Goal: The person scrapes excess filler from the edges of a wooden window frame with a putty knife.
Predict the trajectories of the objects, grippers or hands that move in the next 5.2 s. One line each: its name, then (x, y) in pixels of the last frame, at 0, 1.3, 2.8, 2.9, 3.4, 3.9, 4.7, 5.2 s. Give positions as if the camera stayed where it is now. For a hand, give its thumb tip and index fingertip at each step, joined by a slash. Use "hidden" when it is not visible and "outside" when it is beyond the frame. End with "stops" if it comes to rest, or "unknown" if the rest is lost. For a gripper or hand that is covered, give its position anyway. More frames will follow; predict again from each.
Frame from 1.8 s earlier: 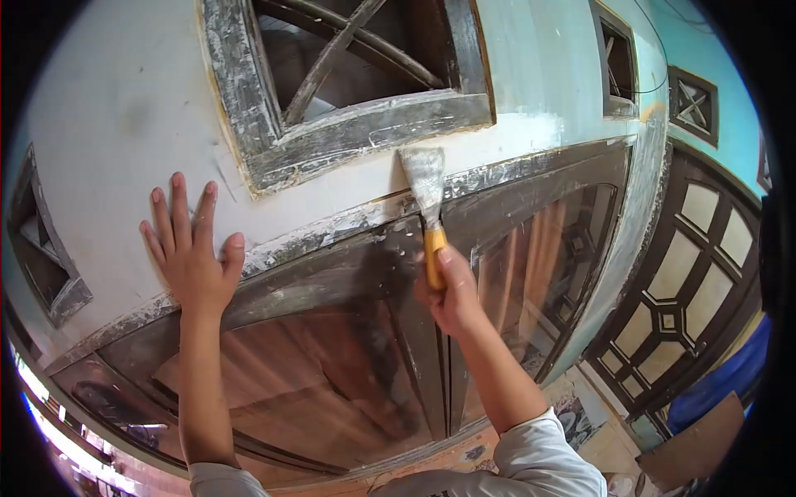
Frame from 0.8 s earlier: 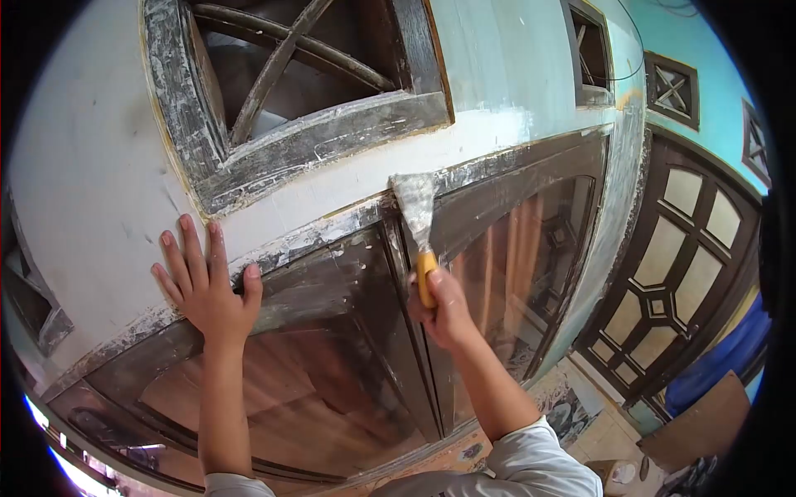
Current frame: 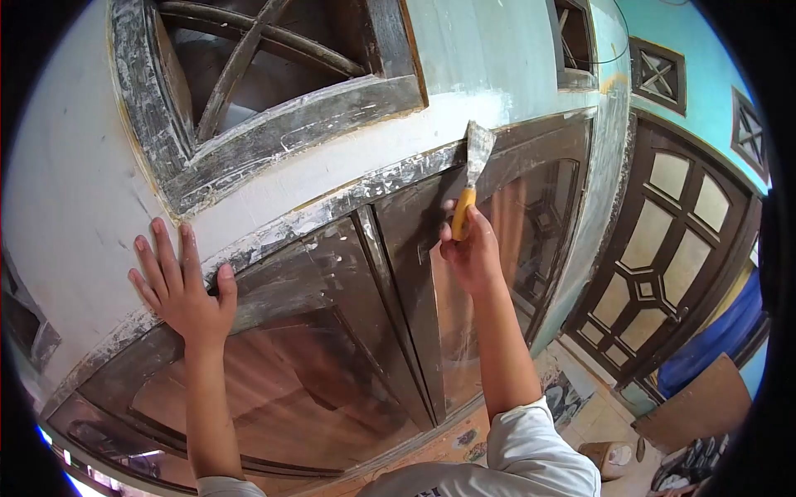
putty knife with yellow handle: (471, 181) (518, 146) (516, 143) (515, 144) (515, 153) (517, 160) (518, 147) (518, 167)
right hand: (476, 205)/(454, 200) (518, 167)/(515, 135) (521, 172)/(516, 144) (522, 174)/(516, 146) (523, 178)/(517, 152) (520, 182)/(525, 163) (529, 171)/(527, 152) (526, 178)/(514, 187)

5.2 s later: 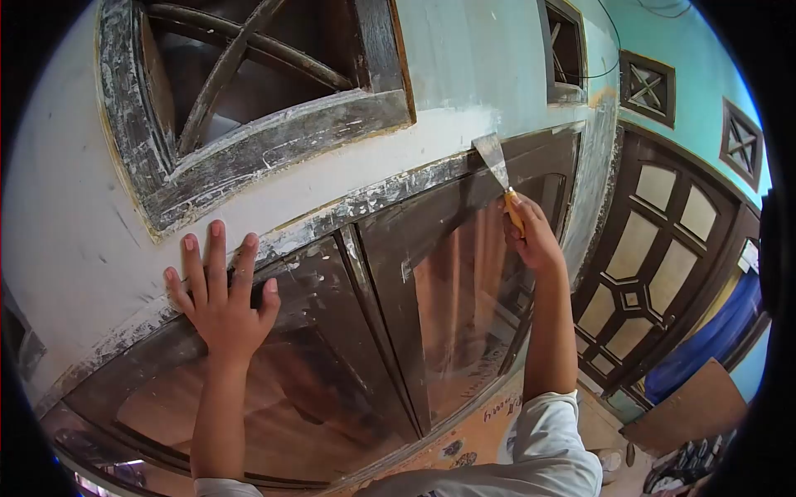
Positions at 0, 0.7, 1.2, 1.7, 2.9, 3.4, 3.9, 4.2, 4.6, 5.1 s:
putty knife with yellow handle: (505, 184) (498, 175) (477, 197) (465, 166) (386, 243) (375, 225) (381, 204) (374, 231) (354, 233) (389, 231)
right hand: (513, 195)/(501, 205) (506, 188)/(496, 200) (485, 207)/(471, 215) (474, 180)/(461, 195) (397, 267)/(376, 264) (387, 246)/(364, 254) (394, 229)/(369, 235) (390, 251)/(365, 256) (365, 253)/(343, 261) (401, 251)/(376, 253)

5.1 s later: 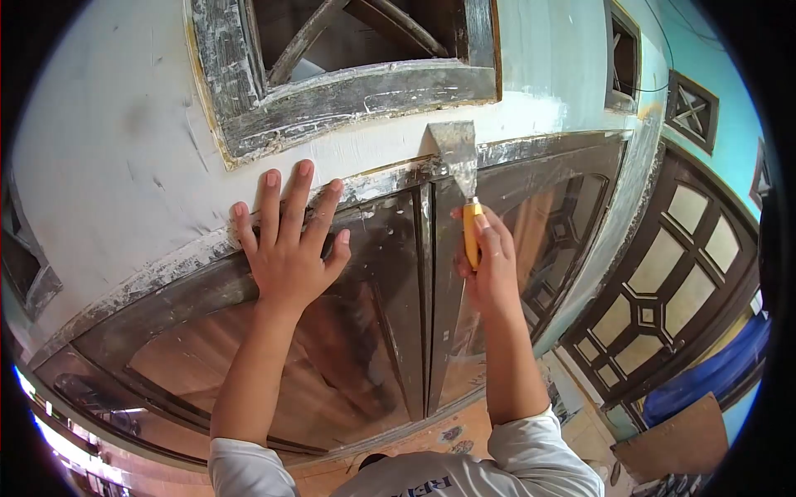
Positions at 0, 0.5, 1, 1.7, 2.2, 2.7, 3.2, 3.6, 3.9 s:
putty knife with yellow handle: (469, 194) (471, 163) (487, 184) (491, 136) (459, 111) (474, 107) (312, 141) (316, 147) (468, 114)
right hand: (478, 215)/(452, 214) (487, 183)/(458, 188) (500, 204)/(473, 207) (526, 154)/(520, 127) (496, 112)/(477, 91) (506, 112)/(491, 94) (368, 141)/(341, 136) (369, 149)/(345, 132) (506, 125)/(495, 111)

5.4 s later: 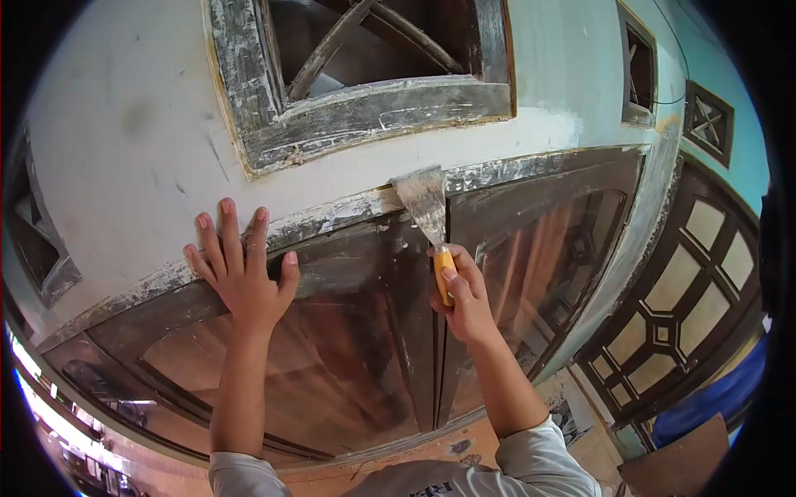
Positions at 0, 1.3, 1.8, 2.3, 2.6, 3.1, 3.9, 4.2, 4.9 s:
putty knife with yellow handle: (437, 237) (332, 254) (318, 256) (338, 265) (370, 127) (337, 131) (359, 194) (391, 130) (461, 147)
right hand: (442, 270)/(429, 254) (333, 284)/(345, 273) (306, 293)/(310, 282) (328, 297)/(334, 279) (368, 197)/(392, 142) (334, 181)/(358, 143) (359, 249)/(369, 223) (385, 193)/(407, 165) (500, 183)/(494, 157)

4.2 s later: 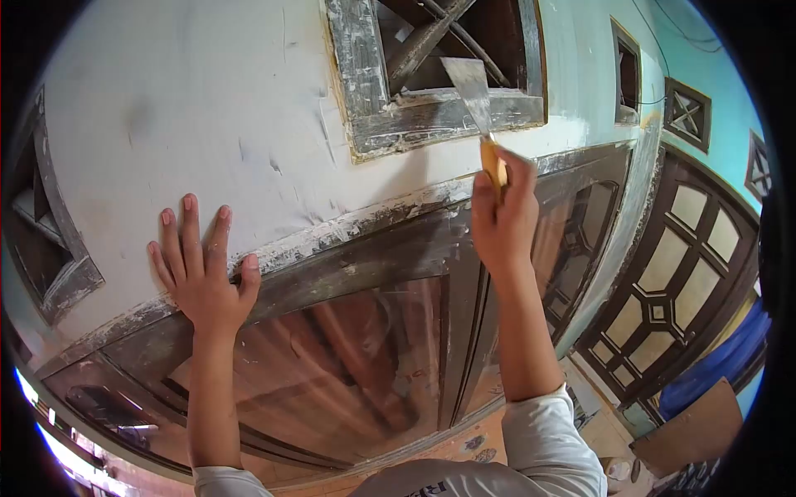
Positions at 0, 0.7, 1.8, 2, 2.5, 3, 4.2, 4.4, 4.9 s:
putty knife with yellow handle: (484, 129) (522, 146) (474, 112) (475, 129) (489, 215) (467, 122) (444, 297) (434, 295) (361, 250)
left hand: (244, 250)/(220, 206) (244, 250)/(224, 205) (244, 250)/(221, 207) (244, 250)/(222, 207) (243, 249)/(221, 206) (244, 250)/(222, 207) (246, 252)/(224, 208) (250, 255)/(229, 210) (205, 174)/(195, 118)
right hand: (479, 179)/(495, 158) (552, 173)/(547, 154) (502, 113)/(499, 105) (507, 139)/(505, 121) (525, 222)/(522, 201) (493, 135)/(488, 117) (460, 318)/(452, 319) (444, 314)/(441, 306) (371, 278)/(356, 267)

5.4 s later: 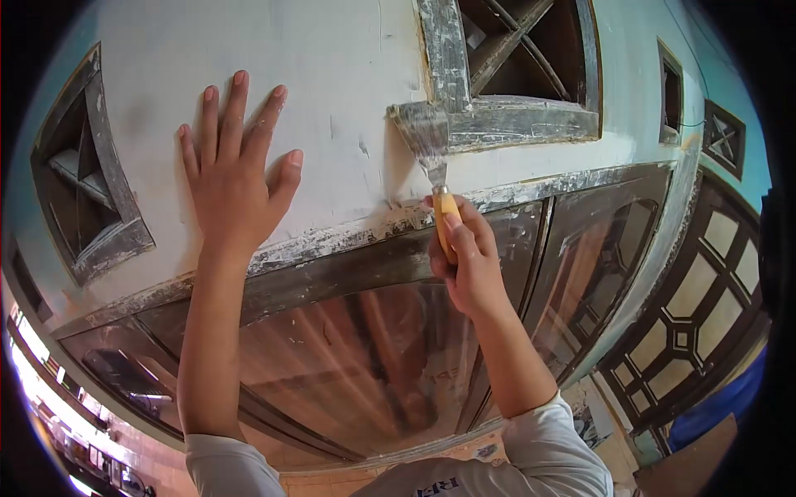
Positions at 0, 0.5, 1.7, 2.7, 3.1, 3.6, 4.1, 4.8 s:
putty knife with yellow handle: (438, 183) (434, 175) (416, 37) (439, 218) (482, 272) (492, 260) (494, 236) (472, 249)
left hand: (286, 149)/(280, 92) (283, 152)/(280, 94) (286, 153)/(281, 94) (316, 207)/(308, 150) (323, 216)/(314, 162) (345, 261)/(330, 209) (417, 221)/(407, 171) (414, 216)/(400, 172)
right hand: (447, 220)/(426, 214) (445, 200)/(418, 205) (432, 57)/(403, 74) (465, 233)/(434, 235) (474, 300)/(471, 297) (496, 286)/(470, 287) (503, 260)/(479, 271) (481, 269)/(456, 275)

